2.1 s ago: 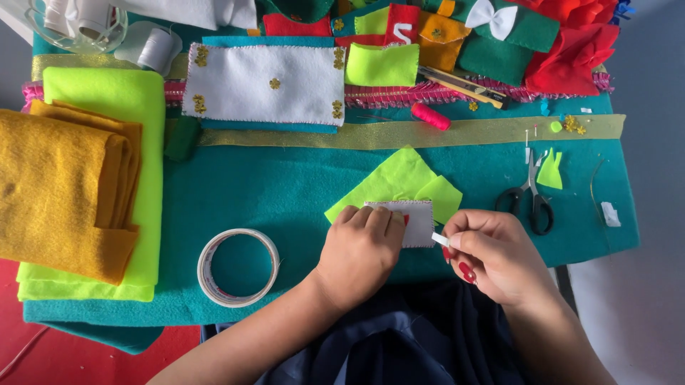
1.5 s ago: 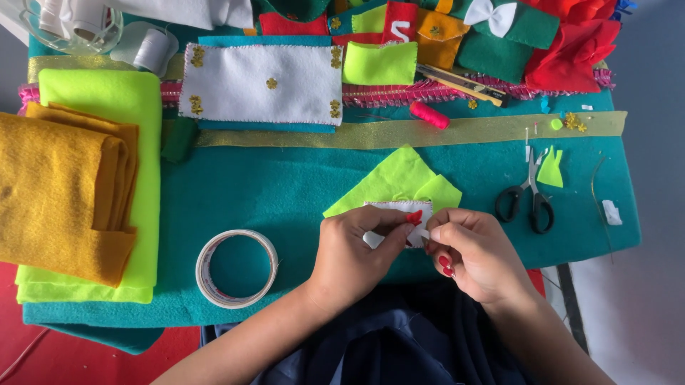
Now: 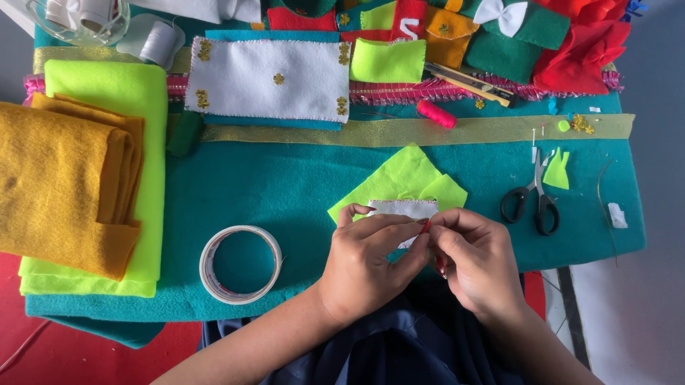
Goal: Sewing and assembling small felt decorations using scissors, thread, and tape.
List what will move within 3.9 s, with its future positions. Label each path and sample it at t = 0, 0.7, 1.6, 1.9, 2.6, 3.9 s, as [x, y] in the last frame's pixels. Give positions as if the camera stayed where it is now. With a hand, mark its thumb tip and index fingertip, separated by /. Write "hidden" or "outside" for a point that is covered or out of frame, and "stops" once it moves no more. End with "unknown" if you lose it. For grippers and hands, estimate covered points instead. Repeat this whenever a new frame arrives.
left hand: [425, 236]/[425, 233] [424, 237]/[419, 240] [423, 236]/[419, 238] [426, 239]/[423, 239] [428, 241]/[425, 242] [432, 243]/[424, 247]
right hand: [432, 228]/[427, 232] [430, 236]/[427, 238] [431, 236]/[425, 240] [429, 234]/[426, 238] [435, 238]/[427, 239] [436, 242]/[432, 245]

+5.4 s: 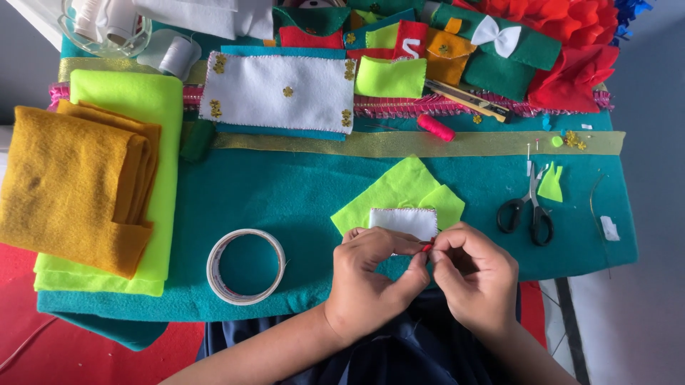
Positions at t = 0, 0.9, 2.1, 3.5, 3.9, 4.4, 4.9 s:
tiny red felt bow: [426, 247] [423, 239] [407, 227] [428, 225] [442, 239] [436, 269] [435, 277]
small white strip of tape: hidden [431, 246] [489, 215] [546, 222] stops
left hand: [425, 256]/[423, 257] [420, 245]/[419, 249] [404, 232]/[405, 237] [423, 236]/[424, 228] [436, 255]/[431, 238] [432, 253]/[433, 256] [431, 264]/[430, 284]
right hand: [436, 251]/[435, 259] [442, 250]/[441, 260] [496, 221]/[494, 221] [458, 247]/[463, 232] [460, 245]/[477, 232] [456, 259]/[449, 254] [448, 258]/[438, 257]

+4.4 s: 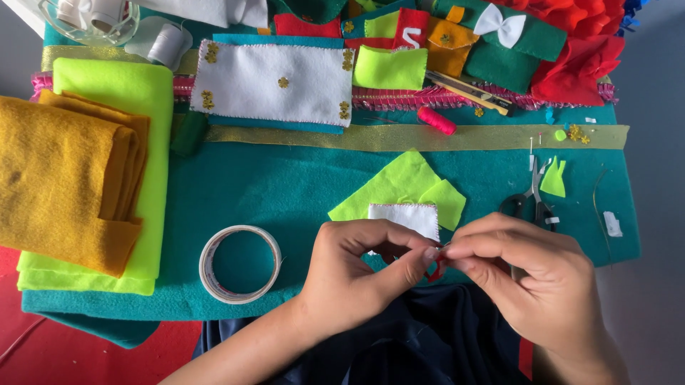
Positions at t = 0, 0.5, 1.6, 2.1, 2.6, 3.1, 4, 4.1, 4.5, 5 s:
tiny red felt bow: [437, 268] [436, 277] [432, 269] [432, 267] [431, 266] [432, 262] [426, 236] [427, 237] [434, 245] [437, 266]
left hand: [433, 251]/[433, 255] [432, 264]/[430, 284] [422, 261]/[419, 275] [418, 258]/[415, 272] [410, 262]/[411, 270] [420, 260]/[417, 275] [425, 246]/[423, 242] [426, 248]/[423, 244] [426, 261]/[428, 257] [428, 277]/[431, 276]
right hand: [457, 257]/[450, 253] [449, 257]/[439, 255] [445, 260]/[443, 261] [448, 260]/[443, 262] [448, 258]/[444, 263] [442, 254]/[440, 252] [439, 241]/[444, 245] [441, 244]/[442, 246] [461, 226]/[434, 224] [435, 274]/[423, 258]

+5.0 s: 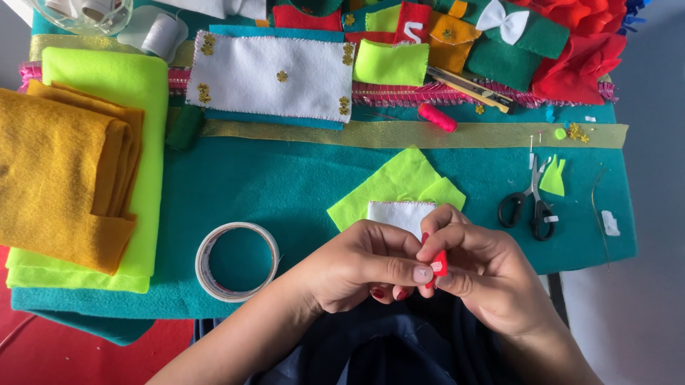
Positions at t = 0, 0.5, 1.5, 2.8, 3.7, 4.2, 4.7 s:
small white stitched felt pouch: [402, 219] [402, 219] [402, 219] [402, 219] [410, 227] [401, 86] [391, 87]
tiny red felt bow: [438, 265] [453, 230] [395, 221] [398, 224] [408, 225] [403, 82] [392, 82]
left hand: [429, 277]/[431, 276] [423, 267]/[413, 265] [393, 279]/[397, 250] [393, 284]/[381, 253] [380, 220]/[362, 175] [427, 278]/[392, 281] [422, 278]/[390, 283]
right hand: [435, 274]/[424, 257] [454, 237]/[453, 225] [405, 216]/[410, 221] [440, 243]/[409, 220] [426, 221]/[421, 213] [425, 89]/[423, 86] [442, 53]/[440, 62]

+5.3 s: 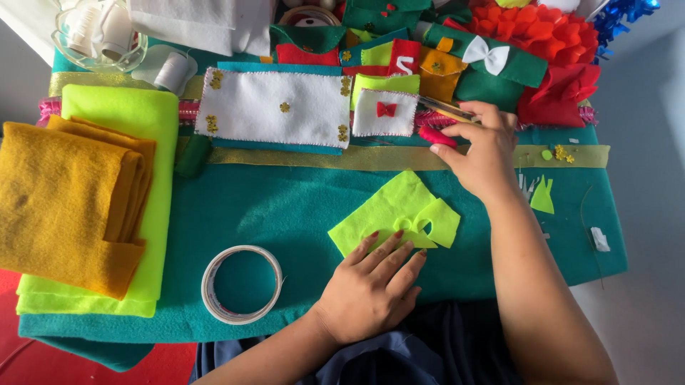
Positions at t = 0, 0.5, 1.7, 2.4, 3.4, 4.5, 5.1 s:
pink thread spool: [437, 138] [503, 163] [431, 228] [380, 232] [371, 226] [439, 309] [320, 200]
large neon green felt offcut: [385, 215] [391, 214] [401, 213] stops
left hand: [419, 287]/[423, 256] [420, 282]/[422, 231] [413, 258]/[404, 224] [370, 244]/[380, 239] [362, 237]/[378, 239] [414, 308]/[436, 301] [350, 219]/[331, 178]
right hand: [432, 149]/[444, 133] [496, 172]/[496, 162] [430, 237]/[430, 215] [454, 208]/[457, 211] [457, 207]/[451, 205] [451, 232]/[444, 235] [437, 217]/[441, 202]

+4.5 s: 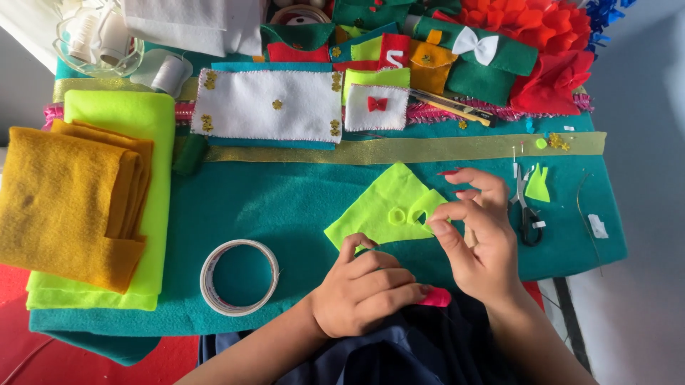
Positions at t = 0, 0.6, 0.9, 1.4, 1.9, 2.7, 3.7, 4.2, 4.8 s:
pink thread spool: [428, 296] [309, 192] stops
neon green felt scrap with hole: [427, 211] [427, 211] [442, 212] [403, 218] hidden hidden hidden hidden hidden
small notched neon green felt scrap: [537, 185] [537, 185] [537, 185] [537, 185] [537, 185] [535, 179] [397, 219] hidden hidden
left hand: [403, 295]/[424, 288] [340, 211]/[318, 171] [355, 247]/[343, 205] [387, 263]/[387, 249] [372, 242]/[385, 232] [367, 235]/[383, 228] [356, 251]/[368, 244] [373, 232]/[374, 230] [353, 244]/[373, 198]
right hand: [438, 220]/[433, 223] [428, 207]/[432, 192] [444, 216]/[449, 209] [395, 236]/[393, 217] [430, 217]/[417, 223] [538, 172]/[545, 178] [397, 217]/[402, 217] [395, 211]/[386, 211] [385, 233]/[386, 223]

